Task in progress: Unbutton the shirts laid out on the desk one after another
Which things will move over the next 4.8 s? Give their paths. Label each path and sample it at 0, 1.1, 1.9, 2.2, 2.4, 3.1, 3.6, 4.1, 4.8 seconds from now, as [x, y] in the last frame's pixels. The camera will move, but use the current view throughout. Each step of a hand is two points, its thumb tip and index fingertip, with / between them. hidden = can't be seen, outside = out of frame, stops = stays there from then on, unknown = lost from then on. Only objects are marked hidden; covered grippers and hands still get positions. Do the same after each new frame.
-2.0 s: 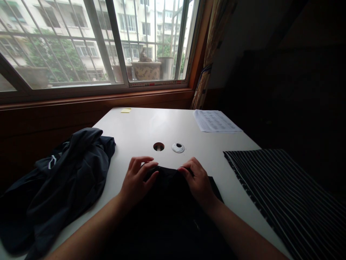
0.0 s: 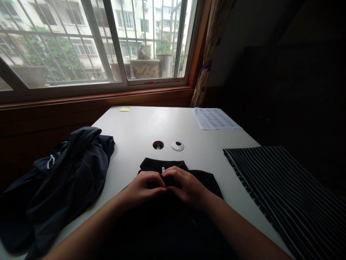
left hand: [166, 189]/[164, 192] [165, 187]/[165, 189] [164, 188]/[160, 190] [165, 188]/[160, 191] [165, 185]/[163, 188] [164, 182]/[162, 186] [163, 182]/[161, 186] [165, 183]/[163, 186] [163, 180]/[161, 184]
right hand: [171, 189]/[163, 177] [173, 185]/[168, 188] [174, 188]/[169, 190] [174, 187]/[170, 190] [175, 186]/[169, 188] [176, 185]/[172, 187] [177, 183]/[172, 185] [176, 185]/[167, 184] [176, 186]/[170, 184]

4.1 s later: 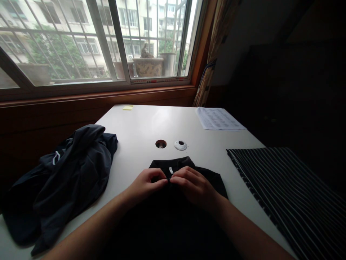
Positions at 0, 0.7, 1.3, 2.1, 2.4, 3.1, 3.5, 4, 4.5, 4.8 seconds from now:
left hand: [169, 181]/[167, 185] [167, 178]/[164, 182] [162, 173]/[159, 177] [162, 173]/[160, 176] [162, 173]/[160, 176] [163, 173]/[161, 177] [162, 172]/[163, 175] [169, 176]/[171, 168] [170, 178]/[169, 180] [167, 176]/[167, 177]
right hand: [179, 184]/[171, 182] [180, 184]/[174, 183] [180, 177]/[175, 176] [181, 175]/[177, 176] [183, 171]/[179, 168] [170, 197]/[164, 191] [171, 197]/[169, 197] [180, 179]/[173, 182] [182, 184]/[175, 187] [182, 183]/[176, 185]

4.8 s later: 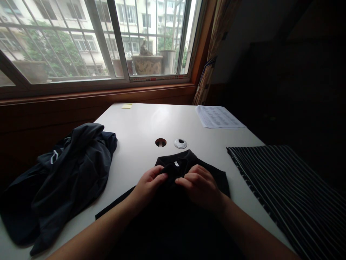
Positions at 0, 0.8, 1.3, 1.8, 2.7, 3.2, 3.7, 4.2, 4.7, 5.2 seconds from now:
black polo shirt: [171, 214] [171, 214] [171, 213] [171, 214] [171, 214] [171, 213] [172, 215] [175, 222] [144, 231] [167, 215]
left hand: [167, 174]/[168, 176] [161, 167]/[164, 167] [162, 167]/[164, 168] [167, 174]/[165, 177] [162, 168]/[163, 172] [160, 166]/[160, 170] [178, 196]/[179, 170] [167, 182]/[172, 180] [101, 133]/[89, 126] [171, 201]/[177, 162]
right hand: [183, 182]/[176, 183] [184, 177]/[178, 177] [184, 179]/[176, 180] [173, 186]/[171, 179] [181, 173]/[181, 176] [195, 157]/[190, 165] [191, 157]/[185, 162] [203, 149]/[195, 153] [178, 172]/[174, 161] [168, 186]/[169, 162]

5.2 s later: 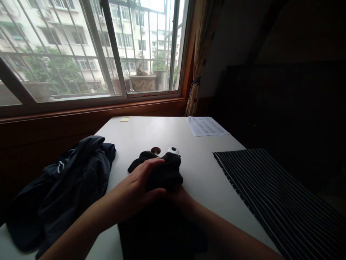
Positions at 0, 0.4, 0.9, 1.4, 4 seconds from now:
black polo shirt: [159, 206] [166, 190] [118, 183] [83, 179] [58, 179]
black shirt with white stripes: [273, 194] [273, 194] [273, 194] [273, 194] [247, 211]
right hand: [161, 185]/[162, 165] [170, 189]/[174, 168] [173, 180]/[168, 173] [167, 184]/[160, 181] [180, 230]/[172, 225]

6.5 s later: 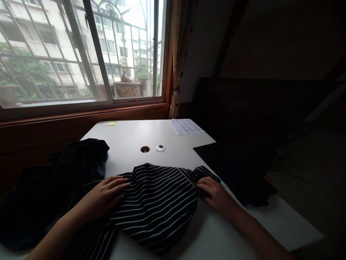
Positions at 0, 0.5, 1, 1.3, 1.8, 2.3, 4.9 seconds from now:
black shirt with white stripes: [151, 202] [156, 186] [152, 172] [152, 170] [149, 171] [165, 184] [171, 173]
left hand: [122, 195]/[132, 185] [125, 200]/[134, 189] [97, 175]/[100, 179] [100, 171]/[100, 167] [105, 193]/[113, 185] unknown
right hand: [202, 194]/[195, 188] [220, 161]/[219, 166] [212, 137]/[213, 145] [195, 133]/[193, 134] [188, 195]/[182, 185] [219, 159]/[213, 158] [191, 166]/[189, 160]

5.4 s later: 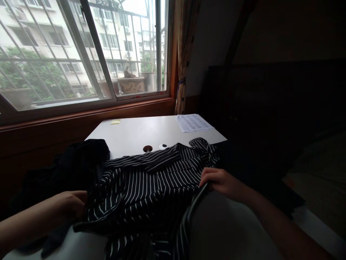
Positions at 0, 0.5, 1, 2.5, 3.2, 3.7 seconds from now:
black shirt with white stripes: [151, 191] [159, 203] [161, 204] [163, 201] [167, 200] [167, 202]
right hand: [206, 185]/[201, 190] [201, 187]/[195, 188] [171, 159]/[165, 148] [184, 159]/[181, 153] [188, 153]/[185, 147] [163, 169]/[160, 169]

